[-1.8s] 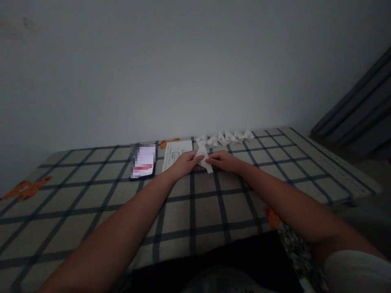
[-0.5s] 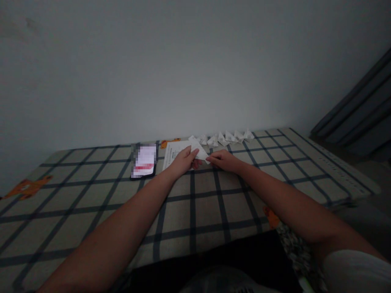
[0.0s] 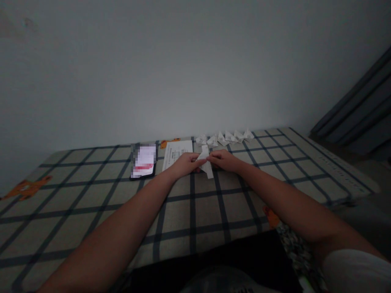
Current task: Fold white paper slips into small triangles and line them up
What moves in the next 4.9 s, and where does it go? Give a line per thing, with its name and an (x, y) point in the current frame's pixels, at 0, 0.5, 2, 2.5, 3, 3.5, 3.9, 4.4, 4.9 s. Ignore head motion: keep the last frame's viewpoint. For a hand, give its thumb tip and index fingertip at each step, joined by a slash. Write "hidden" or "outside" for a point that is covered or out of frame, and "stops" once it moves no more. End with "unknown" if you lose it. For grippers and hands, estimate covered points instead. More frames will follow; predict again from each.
left hand: (206, 161)/(205, 165) (207, 165)/(199, 172) (204, 155)/(204, 155) (205, 158)/(204, 151) (207, 166)/(208, 153) (203, 162)/(204, 151) (202, 159)/(204, 150) (199, 152)/(202, 144) (202, 152)/(201, 152)
right hand: (208, 159)/(214, 165) (209, 156)/(216, 165) (210, 155)/(211, 161) (208, 160)/(207, 160) (207, 162)/(207, 161) (210, 158)/(211, 157) (210, 160)/(206, 153) (213, 159)/(206, 156) (209, 157)/(206, 151)

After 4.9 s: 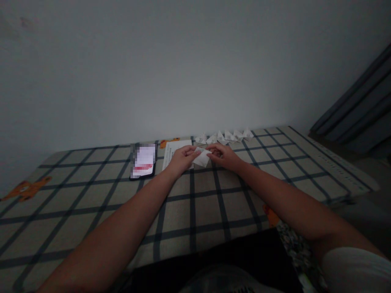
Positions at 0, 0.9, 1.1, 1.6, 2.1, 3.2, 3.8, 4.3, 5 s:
left hand: (201, 152)/(201, 152) (202, 153)/(200, 158) (202, 152)/(200, 155) (204, 157)/(202, 163) (204, 159)/(204, 163) (202, 154)/(202, 152) (200, 153)/(200, 155) (200, 153)/(200, 155) (204, 160)/(203, 149)
right hand: (209, 157)/(206, 150) (208, 157)/(209, 155) (208, 156)/(210, 155) (207, 158)/(212, 157) (209, 157)/(211, 155) (214, 156)/(202, 154) (212, 158)/(202, 155) (213, 159)/(202, 156) (208, 156)/(207, 156)

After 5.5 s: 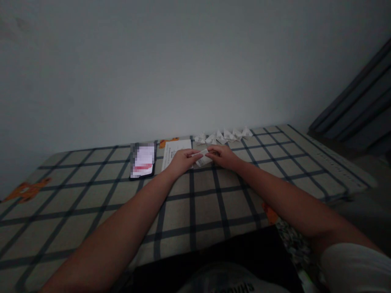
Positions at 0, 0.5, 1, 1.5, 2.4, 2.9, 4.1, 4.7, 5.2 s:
white folded paper slip: (203, 158) (203, 154) (202, 151) (203, 153) (203, 155) (201, 154) (200, 149) (202, 150) (203, 152)
left hand: (202, 155)/(203, 155) (199, 151)/(203, 149) (200, 153)/(202, 150) (202, 155)/(202, 159) (204, 158)/(205, 158) (204, 157)/(204, 157) (193, 153)/(198, 144) (201, 154)/(200, 144) (201, 157)/(200, 144)
right hand: (207, 156)/(205, 155) (208, 152)/(207, 154) (210, 151)/(205, 147) (210, 152)/(204, 144) (209, 153)/(203, 146) (208, 155)/(205, 153) (208, 157)/(205, 156) (209, 153)/(205, 144) (209, 153)/(208, 157)

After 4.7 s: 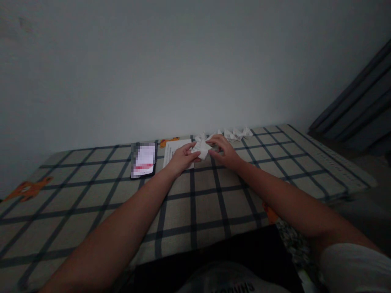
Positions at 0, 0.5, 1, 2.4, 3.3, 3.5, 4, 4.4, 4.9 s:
left hand: (201, 154)/(200, 143) (202, 156)/(200, 143) (202, 156)/(201, 143) (204, 158)/(202, 143) (196, 146)/(201, 152) (195, 145)/(199, 152) (196, 146)/(200, 151) (203, 154)/(203, 160) (203, 156)/(203, 161)
right hand: (210, 152)/(206, 144) (209, 152)/(208, 157) (210, 151)/(209, 158) (207, 156)/(209, 158) (210, 149)/(213, 157) (211, 148)/(214, 158) (211, 148)/(213, 158) (209, 153)/(213, 161) (208, 154)/(213, 162)

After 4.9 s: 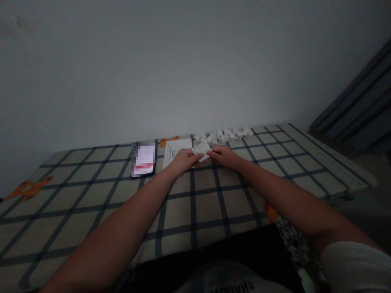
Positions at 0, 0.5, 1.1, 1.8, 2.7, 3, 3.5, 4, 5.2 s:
left hand: (203, 155)/(203, 160) (196, 146)/(203, 153) (203, 153)/(204, 160) (197, 147)/(200, 143) (199, 151)/(200, 143) (200, 153)/(202, 146) (201, 152)/(201, 154) stops
right hand: (208, 153)/(213, 161) (209, 151)/(214, 160) (209, 151)/(210, 156) (212, 153)/(207, 152) (209, 154)/(206, 152) (210, 152)/(210, 154) (208, 154)/(210, 153) (210, 149)/(209, 150) (209, 152)/(211, 157)

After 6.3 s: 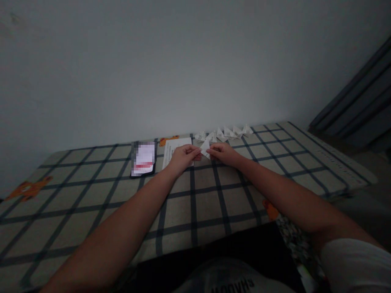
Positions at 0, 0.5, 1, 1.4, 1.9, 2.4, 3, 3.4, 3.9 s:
white folded paper slip: (205, 150) (204, 148) (202, 144) (202, 144) (202, 145) (206, 152) (205, 152) (207, 156) (208, 160)
left hand: (201, 150)/(200, 152) (201, 149)/(198, 151) (199, 147)/(197, 149) (199, 147)/(196, 148) (198, 148)/(195, 149) (202, 154)/(198, 154) (203, 154)/(202, 154) (205, 157)/(204, 158) (205, 159)/(205, 161)

